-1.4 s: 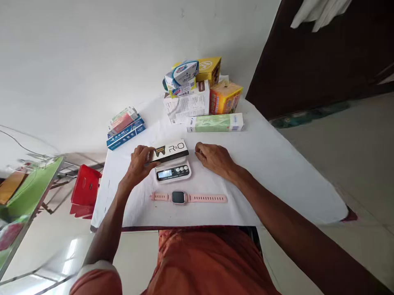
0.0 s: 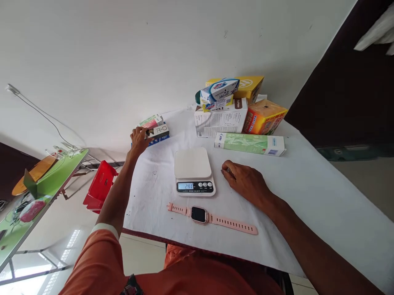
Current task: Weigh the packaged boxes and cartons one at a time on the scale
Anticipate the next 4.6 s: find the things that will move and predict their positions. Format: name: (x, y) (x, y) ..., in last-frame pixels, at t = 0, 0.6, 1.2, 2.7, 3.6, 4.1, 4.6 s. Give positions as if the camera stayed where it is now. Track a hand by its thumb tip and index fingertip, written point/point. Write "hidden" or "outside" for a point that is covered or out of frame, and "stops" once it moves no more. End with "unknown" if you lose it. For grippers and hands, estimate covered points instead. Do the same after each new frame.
long green and white box: (249, 143) (249, 143) (260, 142) (187, 162) (149, 115) (152, 120) (148, 122)
left hand: (151, 139)/(149, 130) (158, 133)/(156, 126) (243, 149)/(247, 137) (176, 155)/(170, 140) (146, 125)/(142, 116) (148, 125)/(145, 120) (223, 113)/(213, 91)

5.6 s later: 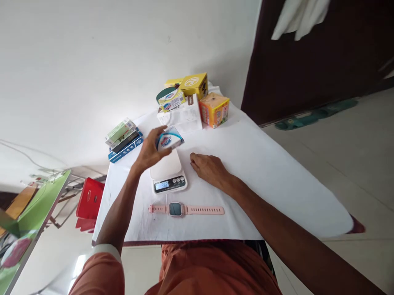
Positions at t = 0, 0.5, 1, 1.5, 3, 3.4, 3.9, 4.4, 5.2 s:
blue and white soap box: (170, 140) (162, 164) (166, 164) (102, 161) (110, 154) stops
small yellow and white soap box: (172, 100) (172, 100) (172, 100) (172, 100) (172, 100) (177, 97) (158, 118) (162, 162) (161, 164)
left hand: (171, 149)/(167, 128) (161, 165)/(153, 146) (169, 173)/(164, 157) (106, 162)/(99, 163) (121, 129)/(108, 123) (182, 104)/(174, 91) (162, 123)/(154, 114) (165, 169)/(160, 159) (163, 174)/(157, 161)

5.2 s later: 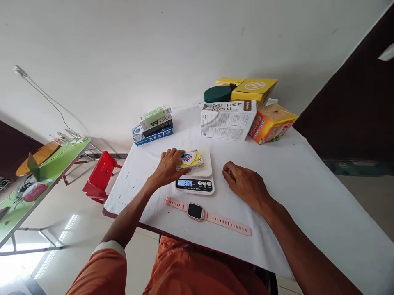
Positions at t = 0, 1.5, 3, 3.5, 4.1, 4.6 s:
small yellow and white soap box: (190, 159) (135, 128) stops
white Super Meal box: (227, 120) (227, 120) (223, 124) (227, 115) (196, 152) (199, 149)
left hand: (190, 170)/(187, 155) (164, 145)/(158, 138) (177, 155)/(180, 154) (178, 156)/(181, 153) (169, 149)/(174, 153) (164, 146)/(176, 153)
right hand: (225, 171)/(225, 175) (226, 172)/(225, 176) (230, 134)/(230, 113) (228, 126)/(237, 99) (195, 160)/(199, 136) (246, 128)/(236, 133)

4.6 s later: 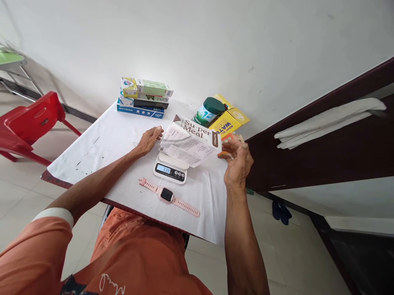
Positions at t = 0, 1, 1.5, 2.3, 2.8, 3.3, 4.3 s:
white Super Meal box: (190, 142) (142, 110) (139, 107) stops
orange carton: (228, 147) (228, 147) (228, 147) (227, 150) (190, 145) (184, 147) (180, 144)
left hand: (160, 124)/(163, 136) (134, 117)/(125, 105) (134, 116)/(119, 101) (148, 112)/(124, 87) (161, 130)/(155, 116) (160, 132)/(156, 120) (158, 138)/(156, 143)
right hand: (245, 142)/(227, 142) (208, 159)/(205, 163) (225, 155)/(233, 155) (221, 150)/(231, 149) (182, 154)/(193, 144) (182, 157)/(195, 141) (177, 145)/(191, 138)

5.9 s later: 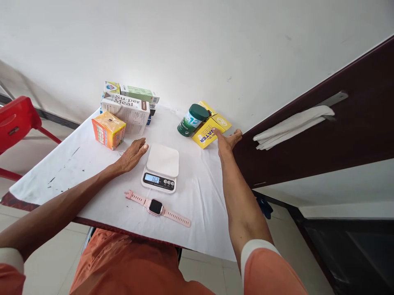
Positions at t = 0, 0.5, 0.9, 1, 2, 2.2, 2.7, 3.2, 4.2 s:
yellow WATER box: (211, 130) (213, 138) (216, 146) (215, 147) (185, 154) (186, 154) (185, 154) (161, 124) (140, 128)
left hand: (146, 145)/(147, 140) (148, 145)/(150, 143) (150, 146)/(152, 150) unknown

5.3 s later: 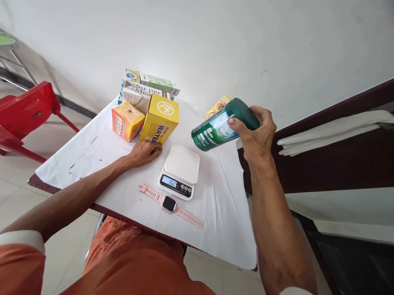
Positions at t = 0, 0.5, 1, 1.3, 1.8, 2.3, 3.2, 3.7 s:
green lidded canister: (224, 125) (205, 150) (203, 151) (203, 151) (207, 151) (139, 140) (137, 137) (137, 137)
yellow snack box: (218, 107) (218, 107) (218, 107) (218, 107) (218, 107) (218, 107) (218, 107) (229, 115)
left hand: (160, 152)/(160, 152) (159, 153)/(159, 152) (159, 153)/(159, 153) (191, 166)/(182, 138) (219, 167)/(198, 126) (151, 150)/(124, 116) (169, 172)/(173, 148) (172, 173)/(171, 149)
right hand: (228, 120)/(246, 107) (200, 155)/(225, 130) (246, 156)/(227, 150) (226, 160)/(214, 161) (220, 160)/(210, 164) (216, 160)/(209, 163) (224, 115)/(237, 116) (222, 123)/(227, 126)

